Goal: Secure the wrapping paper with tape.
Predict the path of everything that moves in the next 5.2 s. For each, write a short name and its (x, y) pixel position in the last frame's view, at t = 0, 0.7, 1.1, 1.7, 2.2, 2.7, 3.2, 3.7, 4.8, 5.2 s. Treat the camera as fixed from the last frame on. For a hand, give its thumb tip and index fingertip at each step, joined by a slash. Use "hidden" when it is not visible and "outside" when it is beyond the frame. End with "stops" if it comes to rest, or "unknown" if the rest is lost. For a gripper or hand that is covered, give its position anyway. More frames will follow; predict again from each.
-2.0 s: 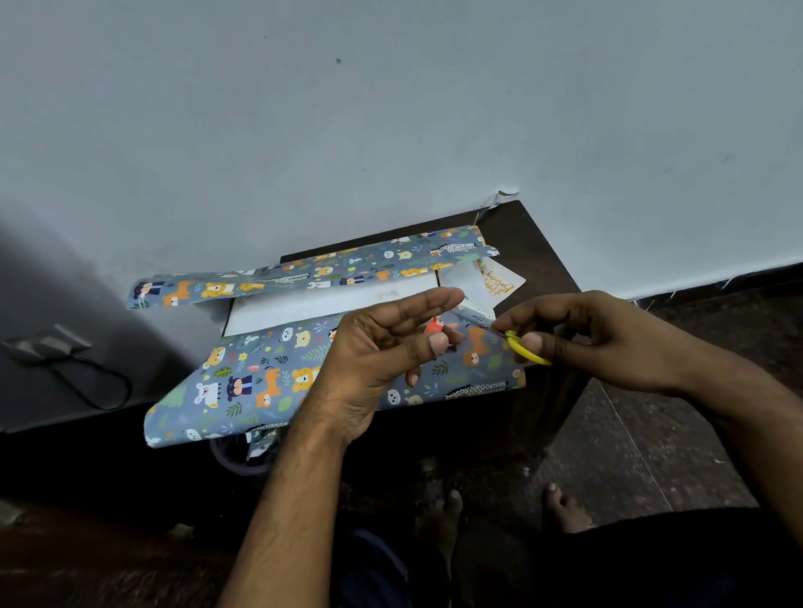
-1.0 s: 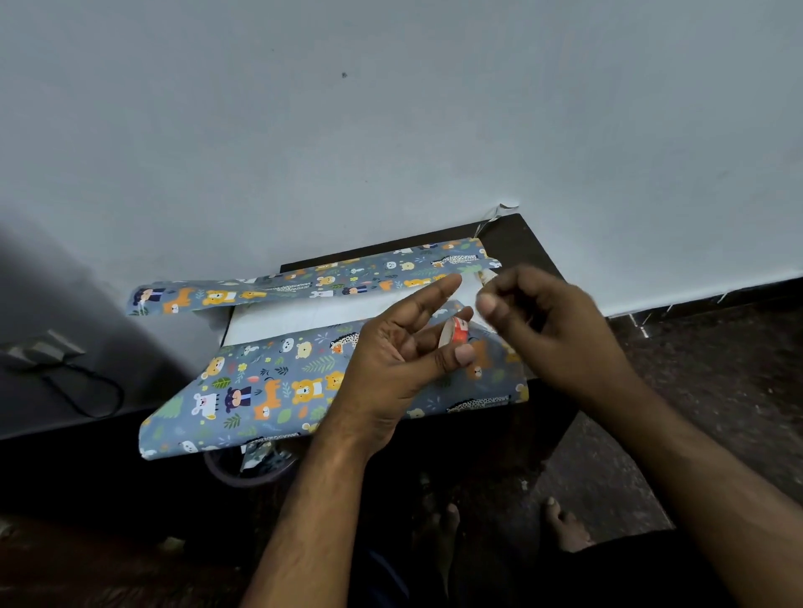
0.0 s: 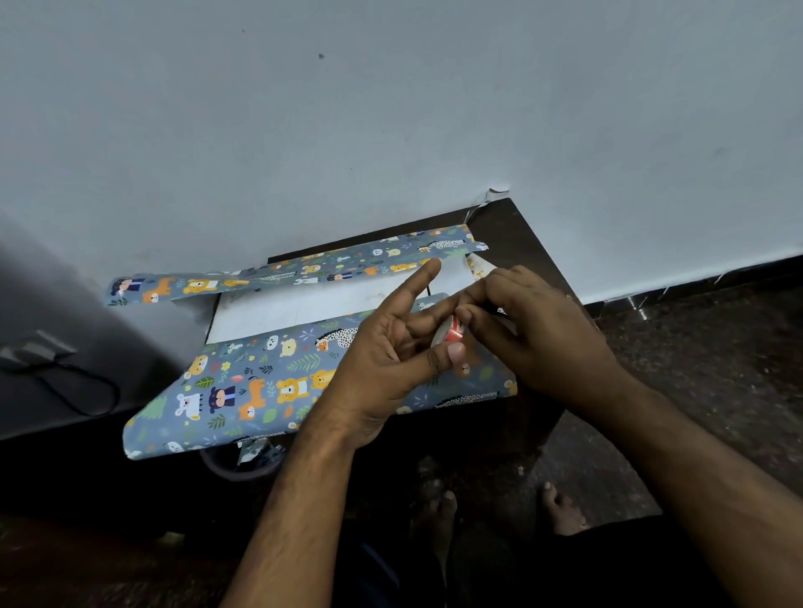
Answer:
small roll of clear tape with red and white core: (449, 332) (445, 316) (437, 313) (442, 304) (535, 274) (526, 305) stops
small piece of clear tape: hidden hidden hidden hidden hidden hidden (481, 256) (429, 249) hidden hidden
left hand: (455, 350)/(432, 268) (440, 326)/(428, 276) (432, 317)/(426, 270) (423, 291)/(432, 266) (473, 288)/(485, 262) (476, 285)/(509, 272) (445, 276)/(483, 255) (347, 264)/(389, 247) (346, 327)/(241, 254) (345, 316)/(225, 250)
right hand: (467, 305)/(469, 317) (474, 289)/(475, 299) (471, 290)/(477, 299) (455, 319)/(445, 297) (538, 285)/(532, 277) (524, 265)/(518, 272) (481, 270)/(478, 271) (439, 258)/(438, 260) (333, 293)/(338, 288) (325, 301)/(335, 305)

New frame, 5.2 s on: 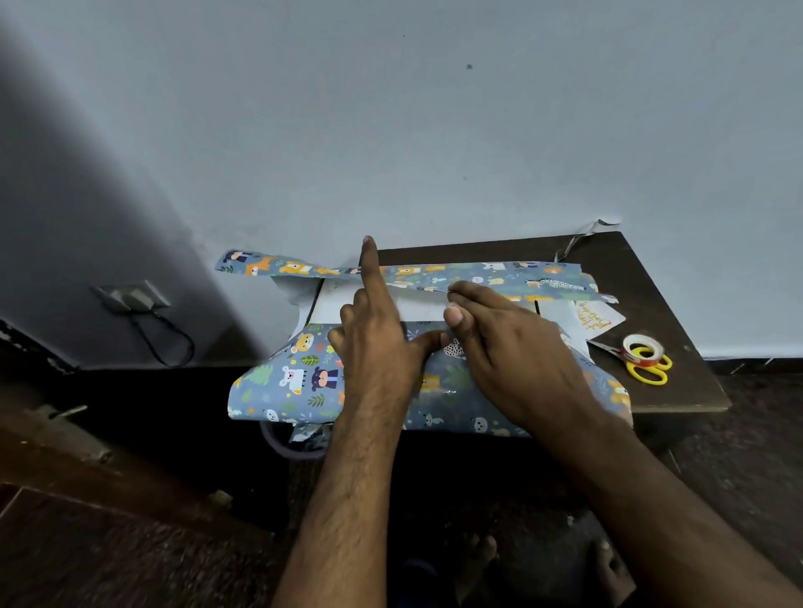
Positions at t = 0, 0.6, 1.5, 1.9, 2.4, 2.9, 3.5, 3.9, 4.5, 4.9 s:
box in blue animal-print wrapping paper: (429, 349) (428, 350) (418, 351) (414, 352) (413, 357) (417, 356) (423, 357) (418, 362) (422, 364) (414, 363)
left hand: (454, 323)/(357, 239) (434, 316)/(387, 279) (365, 321)/(303, 323) (353, 319)/(314, 328) (329, 411)/(313, 395) (355, 308)/(347, 316) (308, 334)/(266, 319) (280, 325)/(250, 339) (271, 337)/(264, 369) (236, 319)/(235, 378)
right hand: (453, 306)/(448, 310) (445, 326)/(438, 330) (417, 333)/(418, 329) (417, 324)/(410, 347) (422, 326)/(420, 345) (434, 322)/(470, 359) (433, 314)/(470, 331) (427, 318)/(466, 328) (422, 326)/(470, 330) (427, 306)/(469, 315)

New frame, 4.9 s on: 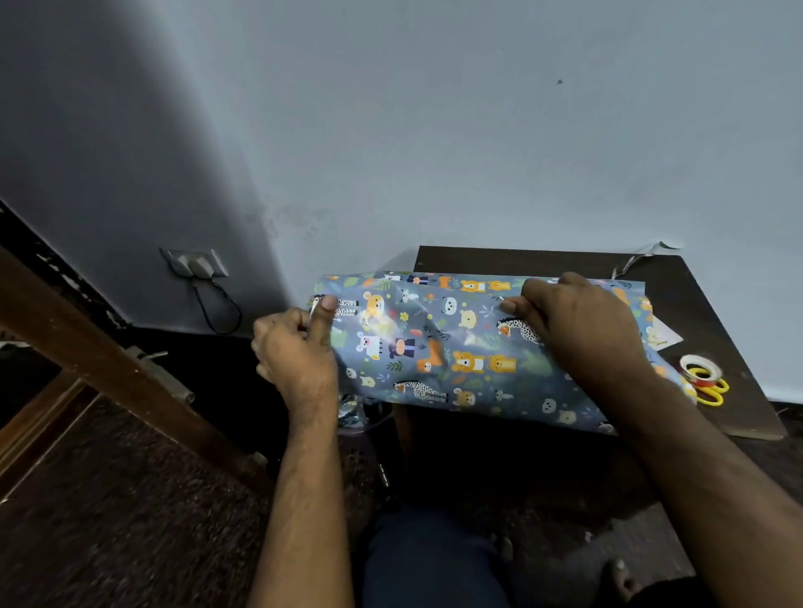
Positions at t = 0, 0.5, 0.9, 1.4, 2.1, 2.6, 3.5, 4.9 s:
left hand: (324, 290)/(316, 343) (385, 281)/(379, 283) (476, 265)/(458, 263) (474, 287)/(459, 279) (474, 304)/(455, 304) (477, 299)/(454, 302) (467, 285)/(449, 263) (448, 285)/(441, 279)
right hand: (506, 299)/(539, 314) (492, 300)/(528, 311) (497, 295)/(533, 312) (498, 285)/(532, 303) (492, 285)/(519, 299) (495, 280)/(524, 301) (507, 278)/(527, 282) (478, 282)/(478, 291)

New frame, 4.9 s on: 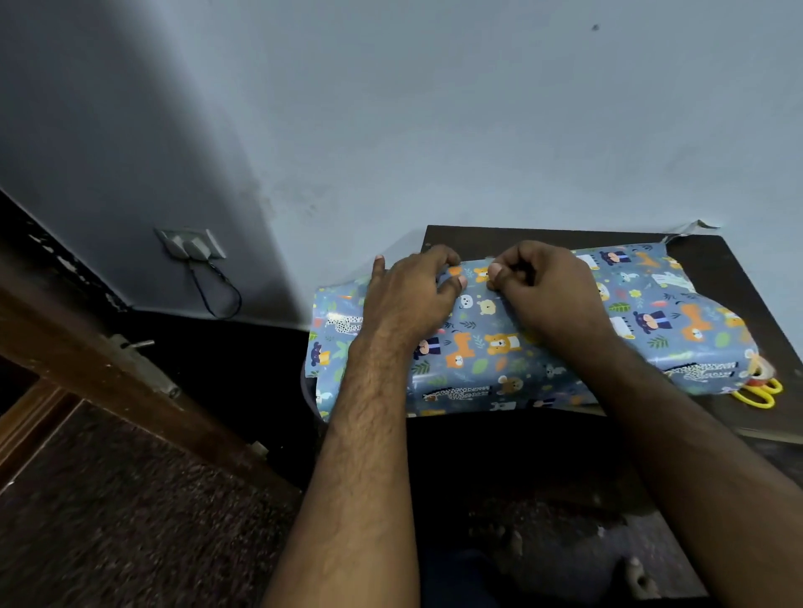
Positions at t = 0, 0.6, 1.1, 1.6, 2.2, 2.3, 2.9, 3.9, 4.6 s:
small piece of clear tape: hidden (496, 251) (495, 249) hidden hidden hidden hidden hidden (450, 270)
left hand: (461, 269)/(453, 261) (474, 260)/(468, 273) (471, 313)/(463, 288) (469, 303)/(457, 257) (427, 291)/(441, 252) (425, 291)/(443, 252) (420, 294)/(446, 257) (422, 288)/(443, 262) (444, 273)/(448, 280)
right hand: (495, 265)/(494, 276) (502, 257)/(501, 264) (500, 252)/(502, 261) (491, 267)/(491, 272) (477, 278)/(475, 281) (476, 286)/(470, 286) (475, 315)/(460, 302) (464, 278)/(460, 277) (455, 286)/(455, 280)

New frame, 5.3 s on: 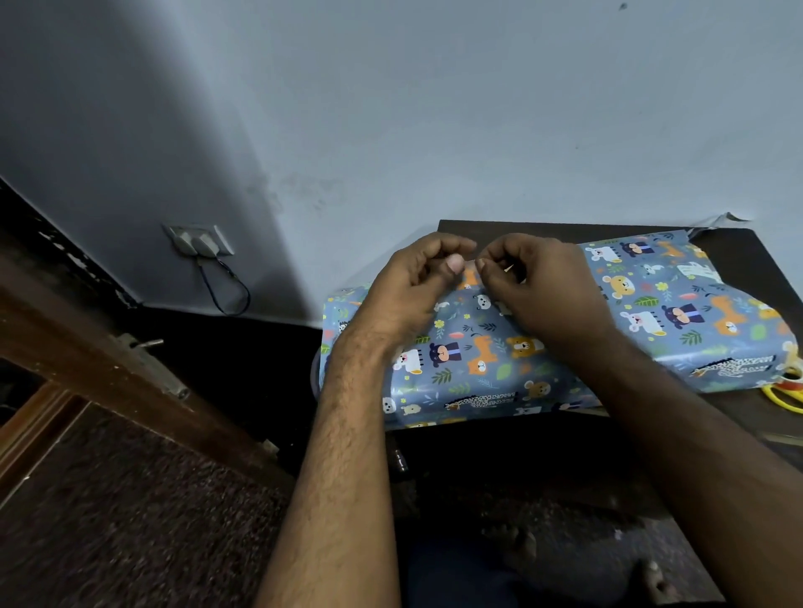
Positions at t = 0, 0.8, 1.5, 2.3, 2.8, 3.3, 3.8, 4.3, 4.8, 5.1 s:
small roll of clear tape with red and white core: (792, 380) (792, 380) (792, 380) (792, 380) (792, 380) (780, 376) outside (777, 314) (798, 345) outside
box in blue animal-print wrapping paper: (542, 335) (541, 333) (544, 335) (534, 343) (529, 349) (524, 344) (526, 338) stops
small piece of clear tape: (476, 253) (454, 271) hidden hidden hidden hidden hidden hidden hidden hidden
left hand: (456, 256)/(472, 251) (416, 277)/(434, 243) (439, 282)/(452, 263) (571, 290)/(557, 280) outside/(791, 353) outside/(783, 324) (786, 289)/(743, 262) (766, 288)/(783, 293) (800, 317)/outside outside
right hand: (484, 260)/(479, 269) (477, 308)/(472, 306) (462, 296)/(481, 317) (604, 330)/(602, 316) outside (779, 381)/(787, 373) (802, 311)/outside outside outside outside

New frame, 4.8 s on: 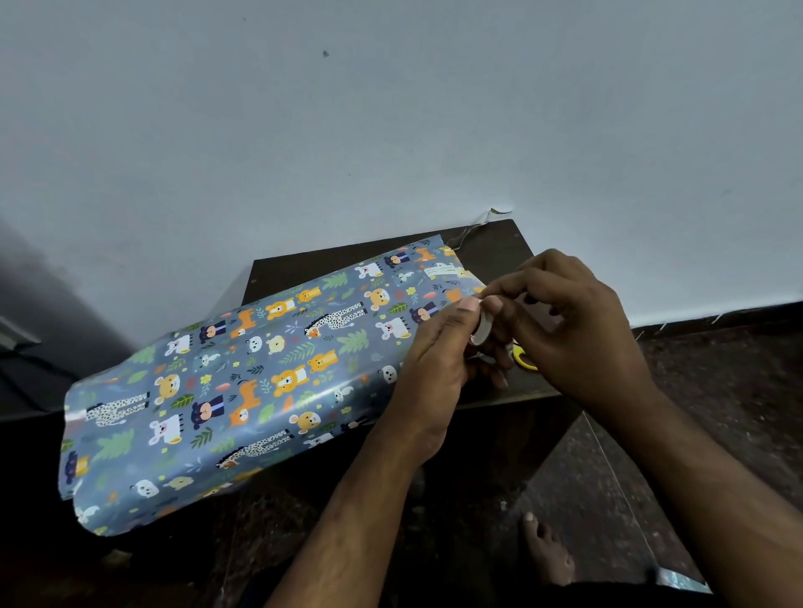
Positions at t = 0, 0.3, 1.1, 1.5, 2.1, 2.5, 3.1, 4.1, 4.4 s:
yellow-handled scissors: (521, 357) (521, 357) (521, 357) (529, 349) (519, 354) (520, 290) (491, 327) (485, 344) (485, 344)
small roll of clear tape with red and white core: (481, 323) (488, 323) (501, 324) (502, 322) (472, 313) (465, 312) (408, 309) (414, 321) (415, 320)
left hand: (473, 300)/(507, 315) (488, 311)/(498, 291) (502, 329)/(512, 298) (506, 334)/(512, 295) (487, 309)/(486, 289) (479, 308)/(473, 284) (426, 302)/(419, 275) (435, 318)/(433, 287) (434, 317)/(433, 285)
right hand: (491, 301)/(488, 299) (503, 291)/(502, 303) (529, 296)/(525, 301) (523, 350)/(524, 337) (520, 355)/(529, 345) (516, 300)/(523, 283) (501, 337)/(475, 309) (495, 353)/(469, 325) (496, 354)/(470, 326)

